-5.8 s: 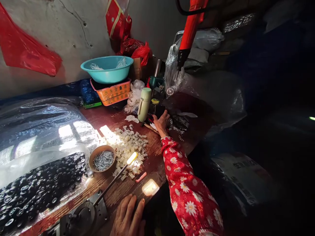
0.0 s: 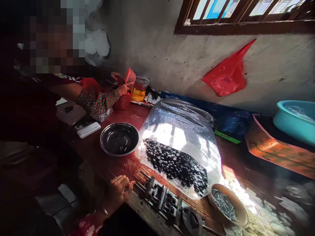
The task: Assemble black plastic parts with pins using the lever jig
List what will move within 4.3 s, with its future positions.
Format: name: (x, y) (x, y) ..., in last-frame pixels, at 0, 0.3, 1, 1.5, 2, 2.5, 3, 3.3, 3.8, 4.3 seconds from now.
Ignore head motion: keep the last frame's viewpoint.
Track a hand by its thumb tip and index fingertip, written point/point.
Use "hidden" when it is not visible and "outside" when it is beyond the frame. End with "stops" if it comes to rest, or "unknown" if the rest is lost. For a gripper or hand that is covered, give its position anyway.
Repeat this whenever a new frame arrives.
small black plastic wheel: hidden hidden (157, 162) (158, 165) (158, 180) hidden hidden hidden hidden hidden
small black plastic wheel: hidden hidden (178, 175) (174, 176) (182, 200) hidden hidden hidden hidden hidden
small black plastic wheel: hidden hidden hidden hidden hidden (157, 165) (155, 166) (155, 166) (156, 165) (184, 183)
left hand: (132, 180)/(127, 189) (131, 176)/(127, 179) (155, 165)/(157, 163) (156, 165)/(158, 164) (157, 179)/(159, 176) (156, 167)/(157, 166) (156, 166)/(155, 164) (155, 166)/(155, 165) (155, 166)/(154, 164) (184, 187)/(184, 181)

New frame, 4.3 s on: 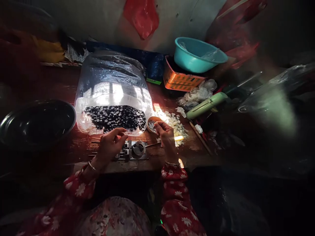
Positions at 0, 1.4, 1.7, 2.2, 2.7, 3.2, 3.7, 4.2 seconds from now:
small bunch of metal pins: (155, 126) (138, 135) (156, 126) (156, 132) (156, 135) (156, 145) hidden hidden
left hand: (126, 135)/(126, 131) (132, 136)/(131, 138) (121, 136)/(121, 138) (114, 144)/(116, 146) (115, 145)/(117, 147) (114, 152)/(119, 152) (113, 156)/(115, 155) (98, 152)/(101, 150)
right hand: (155, 123)/(154, 126) (139, 134)/(139, 137) (156, 125)/(154, 127) (157, 130)/(154, 132) (157, 135)/(155, 136) (156, 145)/(154, 144) (155, 150)/(154, 148) (169, 148)/(168, 143)

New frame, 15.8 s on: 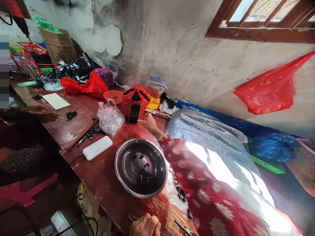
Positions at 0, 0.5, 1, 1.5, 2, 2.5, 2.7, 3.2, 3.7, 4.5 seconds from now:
small black plastic wheel: hidden hidden hidden hidden (193, 210) outside outside outside outside outside
small black plastic wheel: hidden hidden hidden hidden (219, 234) outside outside outside outside outside

